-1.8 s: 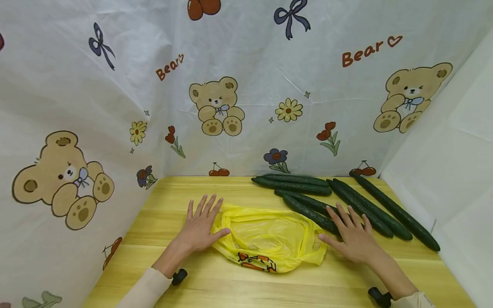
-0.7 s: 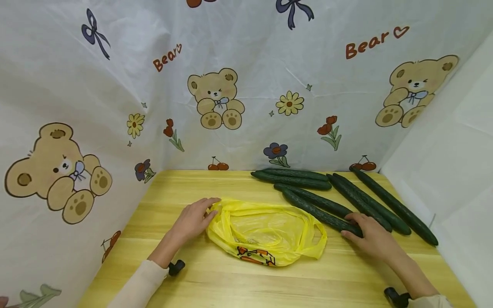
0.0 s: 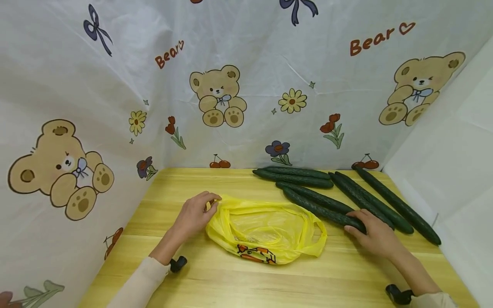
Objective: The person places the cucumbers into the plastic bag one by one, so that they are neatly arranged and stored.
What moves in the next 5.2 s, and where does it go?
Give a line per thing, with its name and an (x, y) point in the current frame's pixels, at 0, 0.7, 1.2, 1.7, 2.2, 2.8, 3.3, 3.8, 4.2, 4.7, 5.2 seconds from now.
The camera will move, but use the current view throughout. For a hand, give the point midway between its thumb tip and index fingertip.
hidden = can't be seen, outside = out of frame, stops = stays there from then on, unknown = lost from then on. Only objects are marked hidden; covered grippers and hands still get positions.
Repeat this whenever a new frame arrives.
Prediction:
dark green cucumber: (321, 211) (322, 202) (317, 204) (307, 210) (290, 217) (268, 215) (262, 214) (264, 213) (259, 211) stops
left hand: (222, 203) (222, 200) (224, 197) (223, 195) (224, 192) (229, 192) (230, 188) (232, 186) (233, 188) (230, 187) (229, 188)
right hand: (349, 223) (351, 216) (347, 215) (338, 217) (320, 220) (295, 216) (289, 214) (289, 213) (282, 210) stops

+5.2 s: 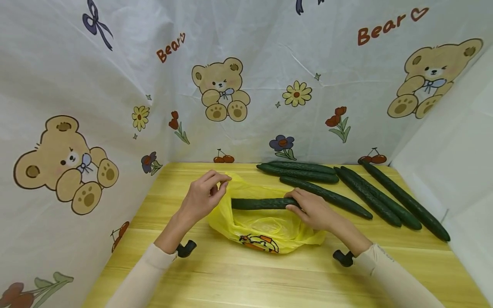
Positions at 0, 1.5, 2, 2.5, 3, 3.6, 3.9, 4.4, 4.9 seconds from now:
dark green cucumber: (328, 195) (328, 195) (328, 195) (324, 193) (321, 189) (321, 184) (321, 183) (317, 185) (309, 195)
right hand: (288, 203) (301, 185) (332, 189) (346, 202) (346, 196) (349, 190) (350, 189) (347, 191) (337, 198)

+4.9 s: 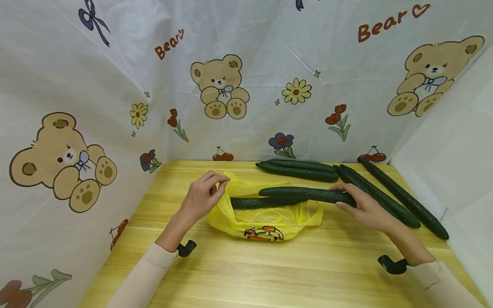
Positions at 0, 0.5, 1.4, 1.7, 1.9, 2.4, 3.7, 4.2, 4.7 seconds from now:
dark green cucumber: (308, 193) (289, 198) (259, 202) (255, 202) (253, 201) (254, 203) (265, 201) stops
right hand: (336, 197) (319, 198) (283, 199) (276, 198) (273, 198) (273, 200) (298, 186) (319, 179) (322, 173)

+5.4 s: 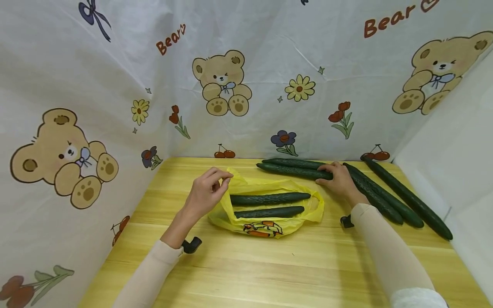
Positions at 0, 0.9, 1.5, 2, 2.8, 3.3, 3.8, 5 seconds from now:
dark green cucumber: (297, 171) (296, 169) (302, 172) (307, 174) (304, 183) (296, 190) (279, 196) (258, 200)
right hand: (321, 175) (321, 171) (328, 173) (335, 175) (335, 184) (326, 189) (309, 191) (276, 195)

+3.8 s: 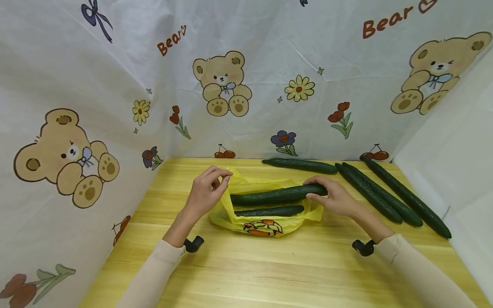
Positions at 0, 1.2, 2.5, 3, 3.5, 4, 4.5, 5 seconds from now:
dark green cucumber: (279, 195) (259, 199) (265, 203) stops
right hand: (309, 191) (276, 194) (312, 173) (321, 168) (322, 165) (321, 166) (319, 164) (324, 163)

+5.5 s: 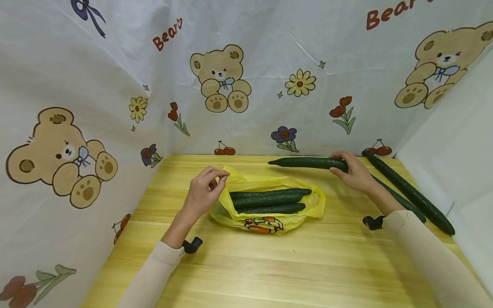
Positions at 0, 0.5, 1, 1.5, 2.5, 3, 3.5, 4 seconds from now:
dark green cucumber: (309, 162) (315, 168) (311, 180) (294, 185) (265, 183) (261, 184) (262, 184) (265, 184)
right hand: (334, 164) (341, 170) (339, 179) (320, 184) (282, 181) (279, 181) (286, 174) (313, 170)

